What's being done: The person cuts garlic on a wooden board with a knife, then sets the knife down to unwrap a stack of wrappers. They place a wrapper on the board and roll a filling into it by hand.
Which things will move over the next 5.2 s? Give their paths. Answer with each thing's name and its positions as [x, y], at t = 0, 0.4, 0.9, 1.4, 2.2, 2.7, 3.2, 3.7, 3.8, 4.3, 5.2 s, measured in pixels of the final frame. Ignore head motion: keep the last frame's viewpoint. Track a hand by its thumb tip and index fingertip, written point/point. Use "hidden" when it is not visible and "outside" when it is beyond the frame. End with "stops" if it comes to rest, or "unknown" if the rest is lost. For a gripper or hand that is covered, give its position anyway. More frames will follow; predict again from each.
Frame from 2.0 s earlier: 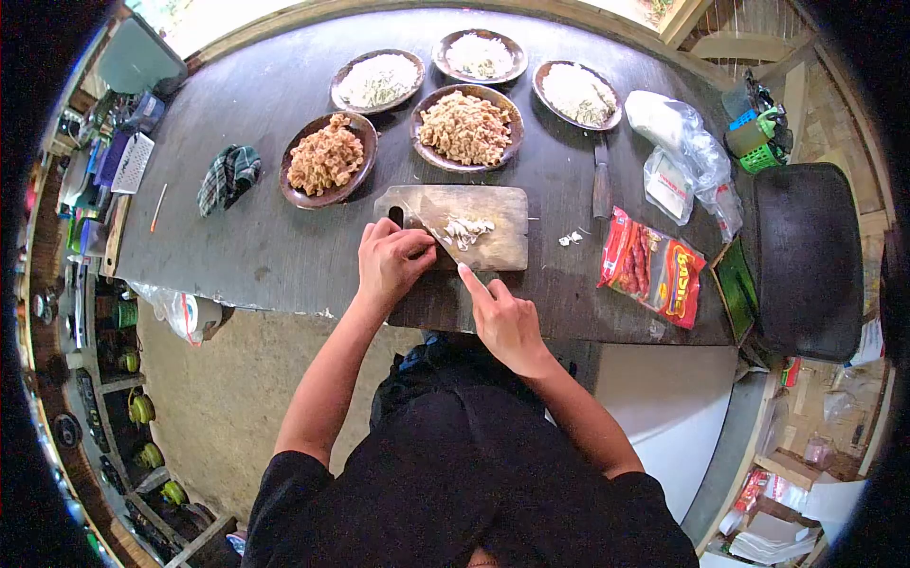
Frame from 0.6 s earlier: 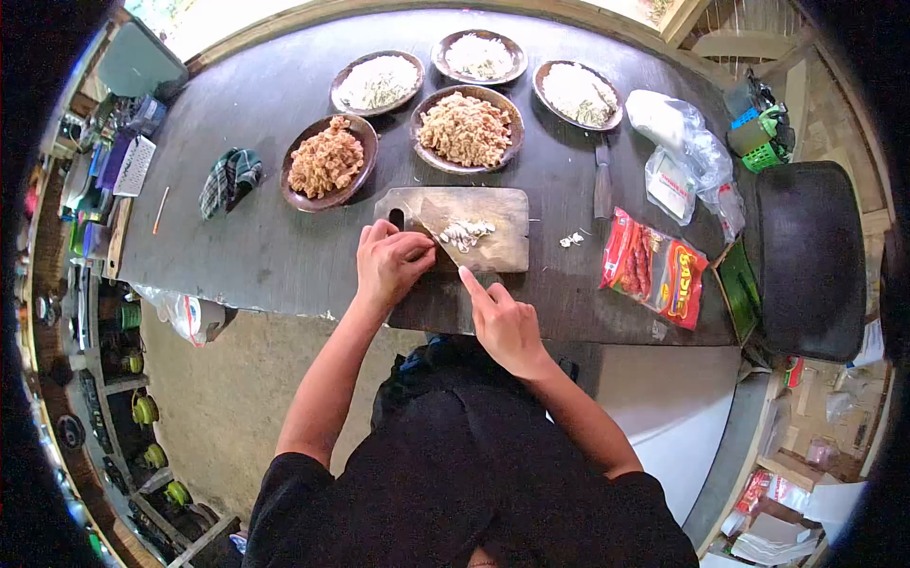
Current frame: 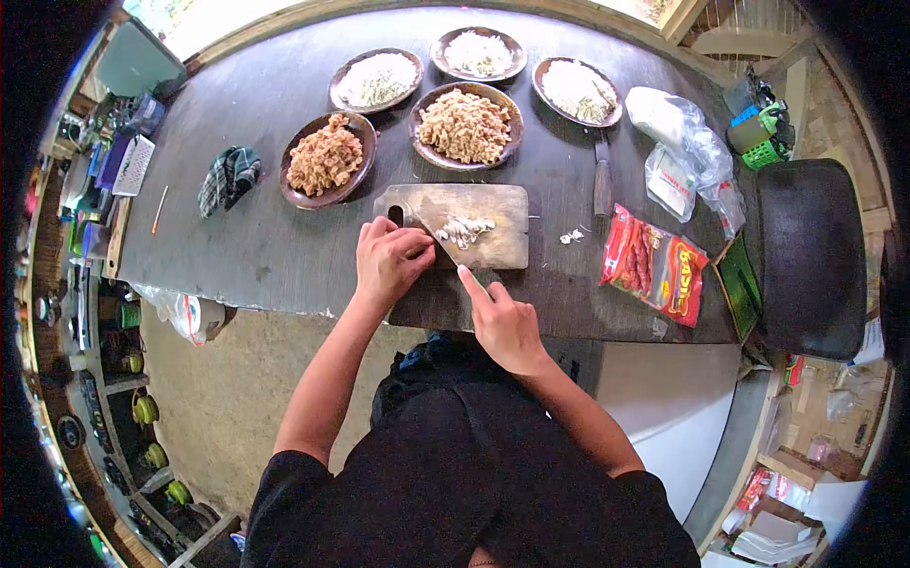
small knife with green handle: [448, 253] [451, 261] [454, 257] [448, 255] [449, 260] [447, 263] [444, 267] [448, 272] [445, 268] [447, 270] [441, 277]
right hand: [477, 308]/[462, 268] [480, 318]/[466, 277] [481, 309]/[468, 271] [473, 305]/[459, 267] [463, 310]/[458, 273] [459, 313]/[455, 276] [458, 314]/[452, 279] [462, 322]/[456, 285] [460, 317]/[454, 280] [466, 320]/[457, 283] [446, 329]/[447, 292]

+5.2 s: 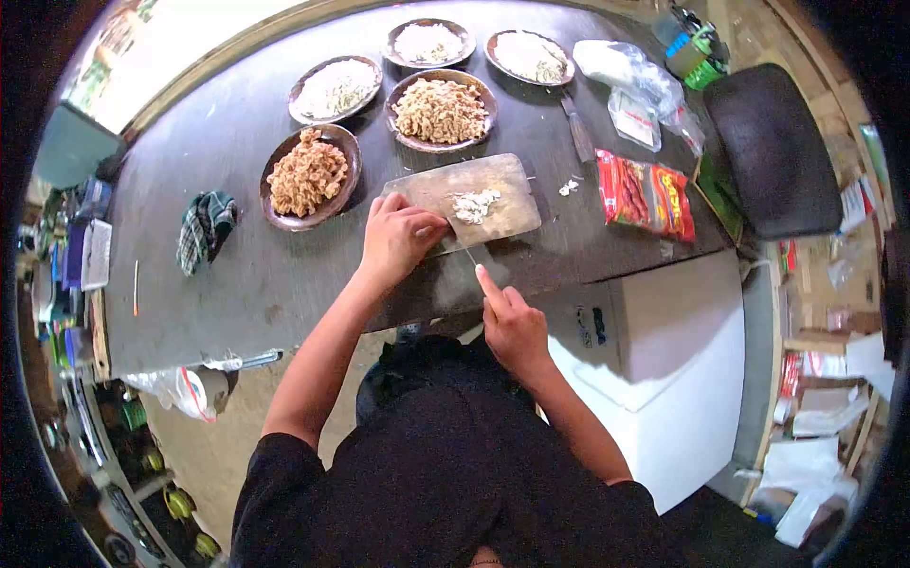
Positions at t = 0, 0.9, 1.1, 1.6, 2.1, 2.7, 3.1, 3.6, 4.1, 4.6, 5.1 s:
small knife with green handle: [469, 254] [451, 264] [458, 268] [448, 266] [447, 268] [452, 254] [445, 259] stops
right hand: [488, 304]/[480, 267] [445, 316]/[456, 280] [447, 320]/[460, 284] [442, 321]/[451, 281] [444, 319]/[454, 281] [445, 307]/[457, 269] [438, 312]/[449, 273] [445, 314]/[452, 275] [453, 305]/[458, 266] [448, 307]/[452, 268] [453, 314]/[455, 274]

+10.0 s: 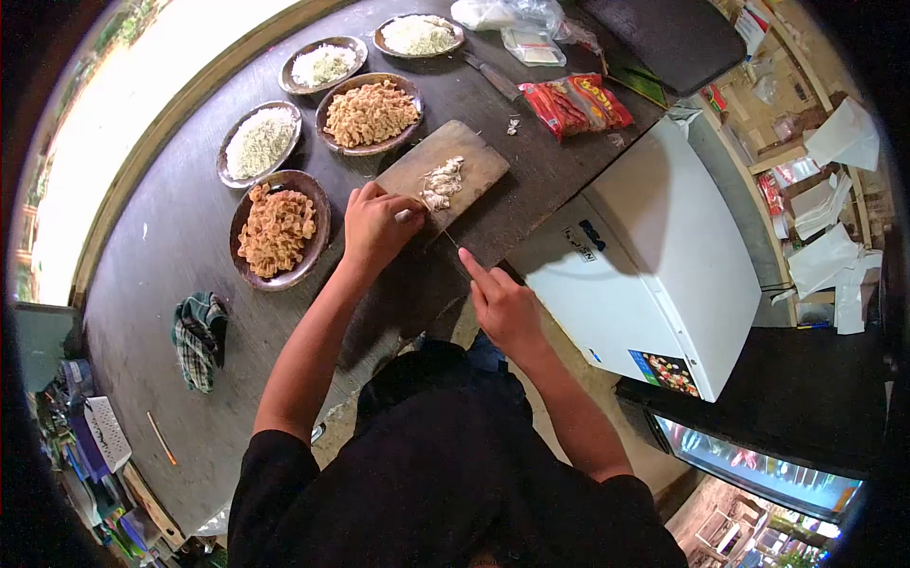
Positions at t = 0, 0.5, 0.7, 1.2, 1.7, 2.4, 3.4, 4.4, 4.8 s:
small knife with green handle: [451, 239] [447, 236] [448, 238] [448, 230] [438, 223] [438, 223] [448, 239] [437, 223] [443, 235]
right hand: [475, 287]/[463, 247] [468, 282]/[458, 244] [470, 285]/[459, 246] [471, 278]/[459, 239] [460, 269]/[450, 230] [459, 267]/[449, 229] [469, 287]/[459, 246] [458, 267]/[446, 229] [464, 282]/[452, 242]

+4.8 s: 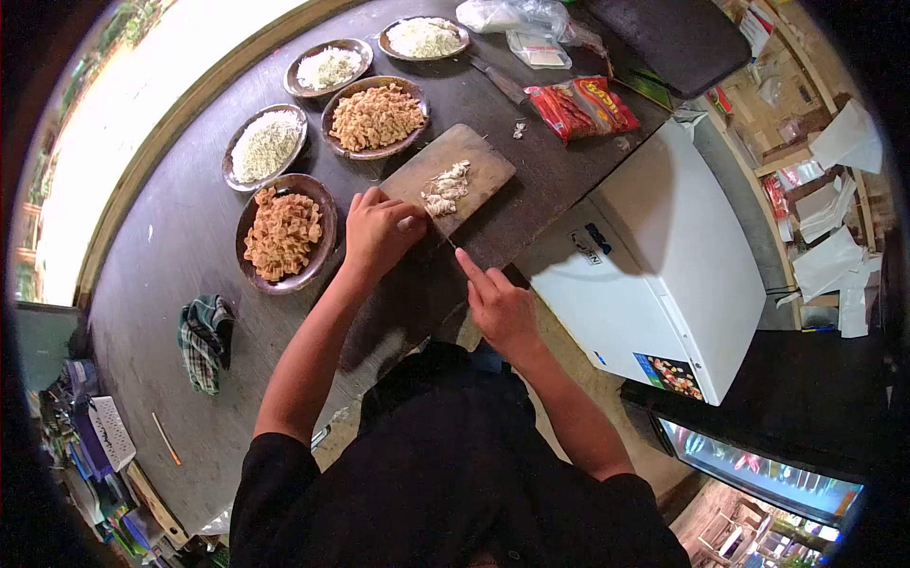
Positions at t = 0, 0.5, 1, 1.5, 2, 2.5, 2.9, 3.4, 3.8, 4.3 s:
small knife with green handle: [449, 240] [450, 241] [445, 225] [441, 233] [449, 240] [445, 233] [439, 230] [450, 246] [443, 229] [470, 211]
right hand: [470, 287]/[459, 247] [470, 288]/[461, 248] [464, 268]/[455, 230] [466, 276]/[453, 238] [472, 286]/[458, 247] [468, 275]/[456, 237] [461, 272]/[449, 235] [472, 293]/[459, 254] [468, 272]/[456, 234] [486, 254]/[481, 211]

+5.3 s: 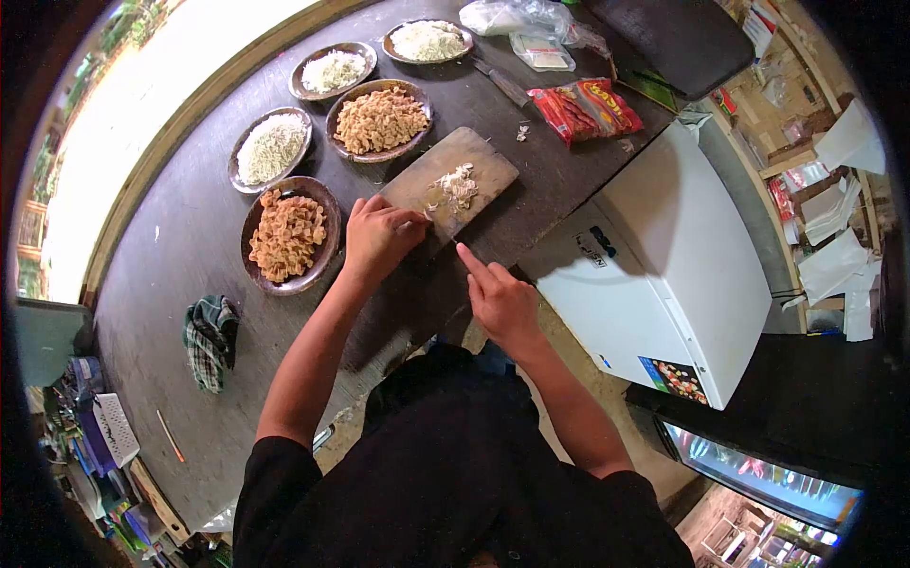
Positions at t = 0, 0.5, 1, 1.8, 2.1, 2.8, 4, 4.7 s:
small knife with green handle: [449, 236] [449, 239] [455, 249] [453, 250] [444, 236] [443, 236] [459, 240] [479, 210]
left hand: [419, 230]/[419, 223] [417, 230]/[417, 221] [418, 230]/[419, 222] [416, 230]/[419, 222] [415, 229]/[415, 222] [416, 227]/[417, 219] [424, 236]/[420, 225] [437, 224]/[432, 215]
right hand: [471, 281]/[461, 242] [479, 283]/[463, 247] [483, 295]/[469, 257] [478, 295]/[464, 259] [467, 277]/[455, 240] [468, 279]/[454, 241] [497, 277]/[475, 243] [519, 239]/[495, 210]

